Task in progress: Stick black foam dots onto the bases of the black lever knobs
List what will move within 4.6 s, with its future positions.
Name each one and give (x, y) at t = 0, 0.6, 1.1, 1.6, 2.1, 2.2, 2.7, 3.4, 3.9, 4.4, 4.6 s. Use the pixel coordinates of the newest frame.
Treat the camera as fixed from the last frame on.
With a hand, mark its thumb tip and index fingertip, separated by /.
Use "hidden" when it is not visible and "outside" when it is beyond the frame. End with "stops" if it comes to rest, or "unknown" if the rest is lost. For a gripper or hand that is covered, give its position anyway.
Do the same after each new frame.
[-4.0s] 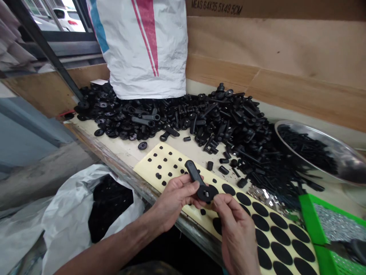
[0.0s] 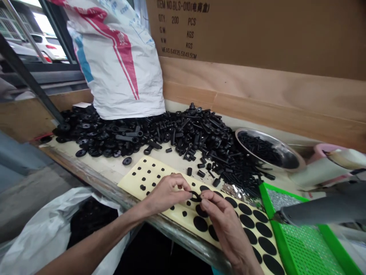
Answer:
black lever knob: hidden hidden hidden hidden hidden hidden hidden hidden (195, 150) (182, 178) (180, 180)
black foam dot: (195, 196) (201, 195) (212, 192) (222, 189) (217, 182) (217, 181) (216, 180) (216, 180) (219, 183) (202, 188) (199, 191)
left hand: (192, 195)/(190, 196) (197, 193)/(196, 194) (202, 169)/(203, 168) (185, 152)/(187, 156) (176, 156)/(177, 154) (183, 153)/(186, 148) (186, 149)/(185, 147) (188, 146)/(187, 142) (200, 148)/(196, 153) (187, 176)/(190, 180) (184, 178)/(188, 180)
right hand: (204, 199)/(202, 196) (210, 196)/(209, 201) unknown

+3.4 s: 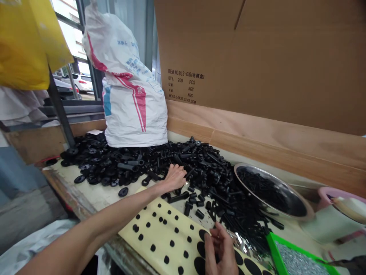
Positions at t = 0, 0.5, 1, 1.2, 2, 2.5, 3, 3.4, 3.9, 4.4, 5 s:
black lever knob: hidden (194, 186) (179, 220) (177, 222) (179, 222) (179, 221) (179, 221) (177, 220) (170, 223) (167, 230) (163, 238)
black foam dot: (216, 225) (219, 229) (201, 236) (197, 240) (190, 239) (189, 239) (188, 238) (187, 237) (184, 239) (182, 238) (180, 250)
left hand: (188, 180)/(187, 174) (199, 184)/(195, 189) (184, 218)/(187, 222) (181, 219)/(185, 223) (186, 221)/(188, 223) (185, 220)/(187, 222) (185, 220)/(188, 222) (184, 232)/(183, 219) (181, 233)/(177, 221) (177, 239)/(176, 228) (174, 249)/(171, 238)
right hand: (209, 233)/(215, 224) (211, 234)/(227, 224) (202, 244)/(210, 234) (203, 247)/(203, 255) (195, 244)/(196, 255) (194, 243)/(194, 253) (194, 243)/(194, 255) (190, 240)/(190, 251) (189, 240)/(188, 254) (184, 242)/(187, 245) (188, 241)/(188, 244)

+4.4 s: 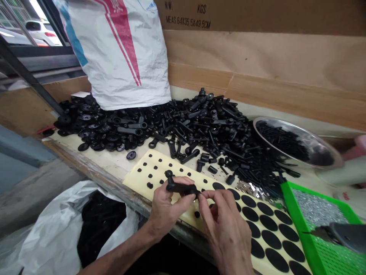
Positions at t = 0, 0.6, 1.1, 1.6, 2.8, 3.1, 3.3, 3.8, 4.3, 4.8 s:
black lever knob: (181, 187) (178, 195) (175, 198) hidden hidden hidden hidden hidden hidden hidden
black foam dot: (197, 193) (196, 203) (188, 216) hidden hidden hidden hidden hidden hidden hidden
black foam dot: (214, 226) (214, 226) (214, 226) (214, 226) (218, 236) (219, 238) (219, 247) (224, 219) (224, 218) (238, 208)
left hand: (193, 194)/(191, 185) (190, 203)/(186, 194) (189, 202)/(185, 197) unknown
right hand: (201, 196)/(202, 198) (204, 196)/(202, 195) (192, 212)/(187, 211) (229, 234)/(227, 222) (222, 238)/(217, 236) (221, 244)/(215, 239) (228, 261)/(226, 267) (242, 231)/(235, 214) (234, 223)/(232, 226) unknown

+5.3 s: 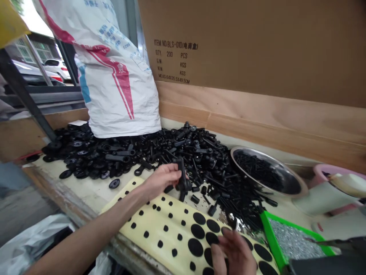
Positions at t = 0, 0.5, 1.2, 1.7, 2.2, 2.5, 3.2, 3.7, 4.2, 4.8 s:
black lever knob: (182, 175) (173, 212) (174, 218) (174, 215) (176, 214) (177, 214) (176, 215) (174, 214) (173, 216) (167, 223)
black foam dot: (224, 233) (199, 217) (188, 239) (192, 237) (188, 234) (189, 233) (188, 233) (187, 233) (189, 237) (179, 241)
left hand: (183, 171)/(186, 176) (177, 219)/(183, 212) (177, 224)/(186, 223) (178, 221)/(186, 217) (180, 221)/(187, 217) (181, 220)/(187, 216) (179, 221)/(186, 217) (176, 217)/(185, 216) (180, 236)/(182, 219) (175, 240)/(176, 221)
right hand: (216, 237)/(231, 228) (199, 240)/(205, 230) (195, 240)/(196, 254) (200, 237)/(203, 249) (195, 234)/(196, 244) (194, 232)/(195, 243) (194, 235)/(194, 244) (192, 232)/(192, 242) (191, 234)/(191, 244) (196, 233)/(195, 223)

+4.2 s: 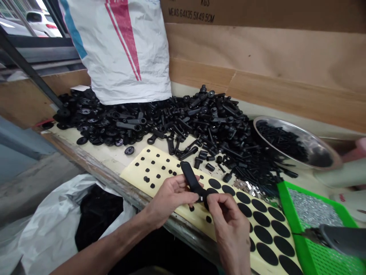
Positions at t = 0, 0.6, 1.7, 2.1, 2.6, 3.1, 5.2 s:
black lever knob: (192, 180) (186, 186) (75, 198) hidden hidden hidden hidden
black foam dot: (208, 198) (200, 201) hidden hidden hidden hidden hidden
black foam dot: (212, 194) (212, 194) (212, 194) (212, 194) (211, 195) (216, 197) (237, 185)
left hand: (200, 197)/(201, 183) (196, 200)/(194, 184) (112, 197)/(120, 183) (206, 199)/(214, 197) (208, 202)/(209, 199) (204, 187)/(215, 193) (176, 142)/(179, 135)
right hand: (210, 196)/(209, 204) (216, 195)/(212, 187) (226, 206)/(224, 199) (220, 197)/(217, 195) (219, 201)/(215, 201) (224, 205)/(222, 207) (236, 199)/(245, 194)

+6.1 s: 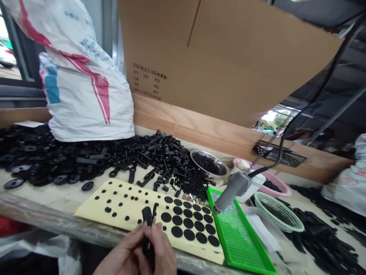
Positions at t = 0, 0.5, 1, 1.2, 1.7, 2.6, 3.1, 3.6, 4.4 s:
black lever knob: (149, 228) (152, 225) (162, 232) (160, 224) (161, 212) (159, 208) (158, 208) (156, 205) (133, 200)
black foam dot: (155, 210) (180, 237) (172, 246) (171, 239) (172, 222) (165, 218) (165, 218) (164, 216) (142, 209)
left hand: (148, 225)/(151, 219) (154, 223)/(159, 222) (164, 231)/(168, 233) (162, 224)/(165, 223) (163, 210)/(167, 210) (160, 206)/(165, 207) (160, 205)/(164, 208) (161, 210)/(164, 202) (138, 208)/(139, 199)
right hand: (142, 250)/(154, 227) (188, 242)/(188, 249) (180, 249)/(178, 262) (177, 241)/(175, 251) (177, 226)/(175, 236) (171, 220)/(171, 227) (171, 220)/(171, 228) (168, 219)/(168, 227) (147, 210)/(148, 219)

